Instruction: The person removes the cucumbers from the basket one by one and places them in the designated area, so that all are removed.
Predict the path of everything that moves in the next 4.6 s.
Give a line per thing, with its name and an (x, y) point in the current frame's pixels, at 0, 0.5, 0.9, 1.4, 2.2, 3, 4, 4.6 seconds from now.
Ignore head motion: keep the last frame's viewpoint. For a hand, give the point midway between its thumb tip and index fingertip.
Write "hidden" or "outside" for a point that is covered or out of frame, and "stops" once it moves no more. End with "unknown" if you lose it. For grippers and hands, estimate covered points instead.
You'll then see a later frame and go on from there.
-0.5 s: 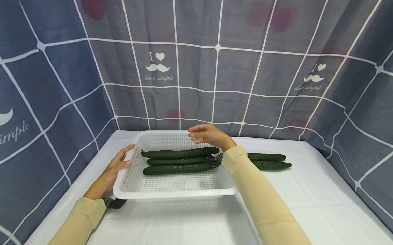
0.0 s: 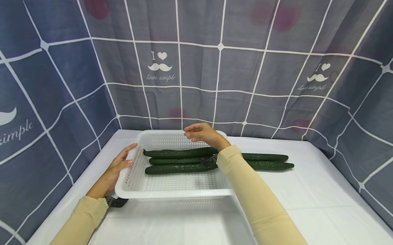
long curved dark green cucumber: (182, 154) (182, 154) (182, 154) (182, 154) (182, 154) (183, 150) (184, 141) (188, 139)
right hand: (184, 134) (185, 140) (184, 145) (185, 152) (184, 157) (183, 152) (185, 141) (188, 139)

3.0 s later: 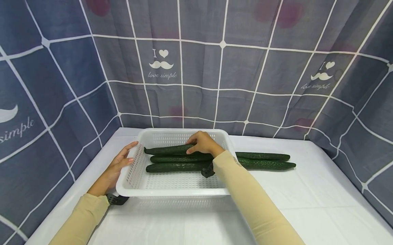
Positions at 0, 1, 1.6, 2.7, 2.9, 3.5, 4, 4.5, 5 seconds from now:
long curved dark green cucumber: (184, 149) (185, 140) (189, 138) (201, 137) (205, 137) (218, 139) (227, 145) (234, 153) (244, 156)
right hand: (184, 150) (186, 140) (189, 138) (213, 135) (220, 135) (234, 138) (242, 144) (250, 152) (259, 156)

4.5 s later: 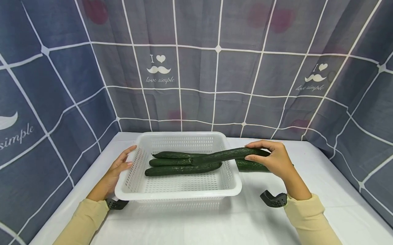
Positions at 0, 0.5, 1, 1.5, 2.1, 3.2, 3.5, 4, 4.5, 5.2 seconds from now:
long curved dark green cucumber: (231, 154) (241, 157) (251, 157) (260, 156) (270, 157) (266, 164) (262, 165) (259, 168) (258, 170) (257, 173)
right hand: (246, 153) (256, 157) (264, 156) (272, 156) (283, 157) (276, 164) (270, 165) (266, 169) (263, 172) (263, 175)

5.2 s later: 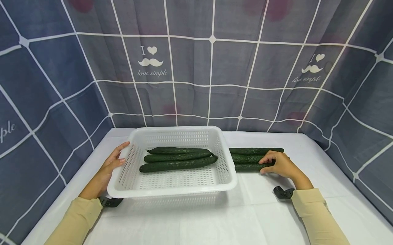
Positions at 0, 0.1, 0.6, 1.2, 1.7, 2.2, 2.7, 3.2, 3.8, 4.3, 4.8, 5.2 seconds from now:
right hand: (260, 169) (260, 168) (262, 159) (256, 159) (248, 160) (239, 158) (227, 154) (211, 148) (196, 139) (187, 137) (182, 131) (181, 133)

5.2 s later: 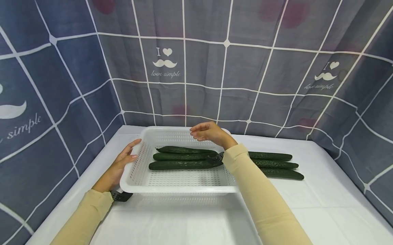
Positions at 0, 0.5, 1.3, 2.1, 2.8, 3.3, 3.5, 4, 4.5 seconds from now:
short dark green cucumber: (187, 150) (187, 150) (187, 150) (187, 152) (188, 151) (187, 147) (187, 146) (186, 143) (186, 138)
right hand: (191, 133) (192, 139) (192, 149) (191, 154) (191, 153) (190, 148) (190, 147) (190, 143) (192, 139)

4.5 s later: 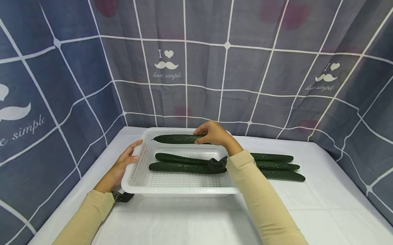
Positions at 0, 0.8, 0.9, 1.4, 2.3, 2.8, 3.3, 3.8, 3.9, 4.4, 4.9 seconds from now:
short dark green cucumber: (187, 139) (194, 138) (197, 139) (208, 144) (231, 155) (241, 162) (250, 165) (259, 166) (261, 166) (268, 168) (274, 170)
right hand: (193, 139) (207, 139) (211, 140) (222, 145) (245, 157) (254, 164) (261, 168) (270, 169) (272, 170) (280, 171) (289, 173)

